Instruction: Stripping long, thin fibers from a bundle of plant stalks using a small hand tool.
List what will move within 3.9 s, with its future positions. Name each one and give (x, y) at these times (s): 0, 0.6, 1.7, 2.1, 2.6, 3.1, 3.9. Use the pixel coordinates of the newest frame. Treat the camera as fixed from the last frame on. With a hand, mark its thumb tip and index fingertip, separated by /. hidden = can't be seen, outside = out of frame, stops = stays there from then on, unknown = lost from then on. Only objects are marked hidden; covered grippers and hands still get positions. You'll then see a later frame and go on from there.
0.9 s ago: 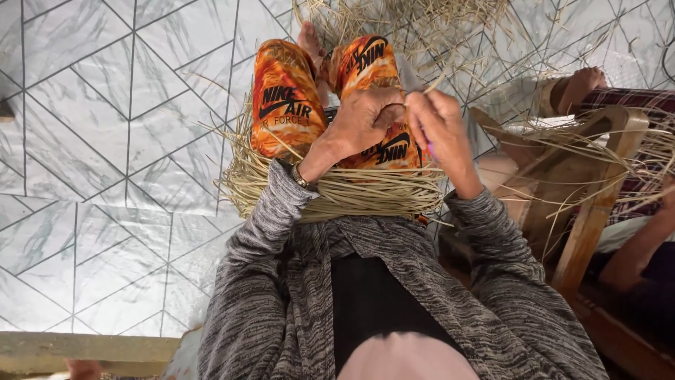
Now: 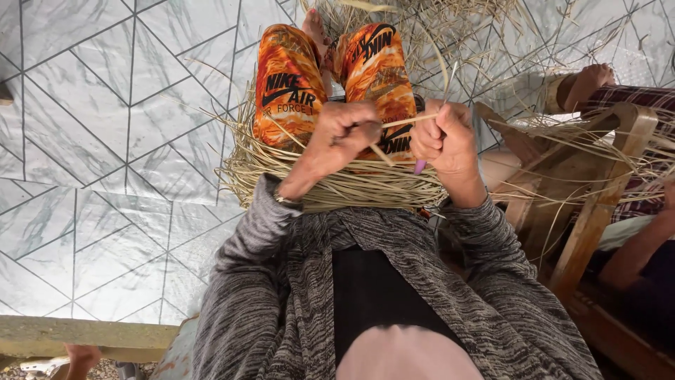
small knife with purple handle: (436, 120) (480, 107) (439, 108) (461, 98) (470, 97) (494, 102) (352, 111)
long thin plant strip: (409, 120) (319, 103) (386, 102) (353, 84) (322, 78) (314, 83) hidden
left hand: (375, 126)/(374, 142) (132, 120)/(124, 139) (335, 104)/(327, 124) (240, 87)/(233, 101) (156, 81)/(157, 97) (101, 99)/(105, 116) (321, 89)/(319, 88)
right hand: (446, 104)/(440, 137) (501, 86)/(485, 116) (452, 86)/(443, 123) (478, 75)/(465, 109) (487, 73)/(475, 106) (524, 65)/(507, 99) (343, 70)/(344, 108)

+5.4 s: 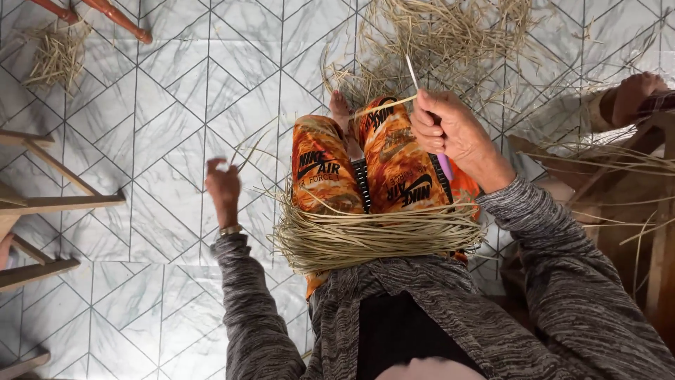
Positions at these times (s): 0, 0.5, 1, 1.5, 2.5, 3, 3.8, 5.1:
small knife with purple handle: (428, 118) (396, 135) (381, 145) (396, 148) (424, 153) (417, 143) (434, 139) (391, 135)
long thin plant strip: (353, 115) (372, 132) (366, 120) hidden hidden (398, 114) hidden (395, 116)
left hand: (234, 165)/(227, 159) (365, 146)/(369, 147) (362, 146)/(367, 145) (381, 154)/(377, 151) (378, 157)/(381, 156) (403, 153)/(404, 162) (378, 136)/(392, 122) (382, 152)/(393, 145)
right hand: (420, 87)/(433, 124) (388, 119)/(393, 140) (367, 131)/(371, 148) (403, 133)/(401, 133) (424, 156)/(414, 161) (402, 145)/(406, 152) (430, 126)/(432, 125) (387, 140)/(391, 147)

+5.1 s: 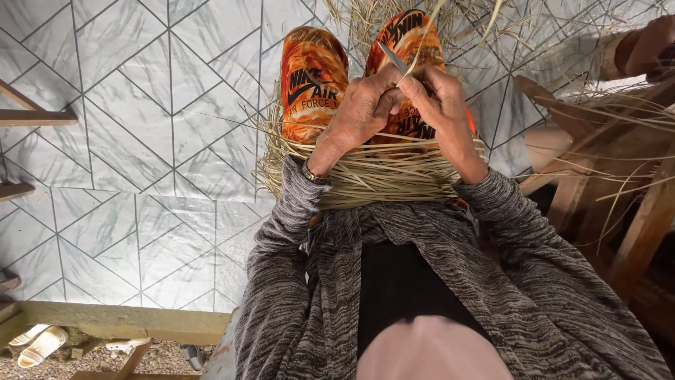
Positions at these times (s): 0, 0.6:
small knife with purple handle: (409, 76) (442, 70)
long thin plant strip: (418, 51) (419, 78)
left hand: (395, 98)/(411, 91) (390, 98)/(399, 101)
right hand: (404, 83)/(406, 92) (441, 67)/(441, 86)

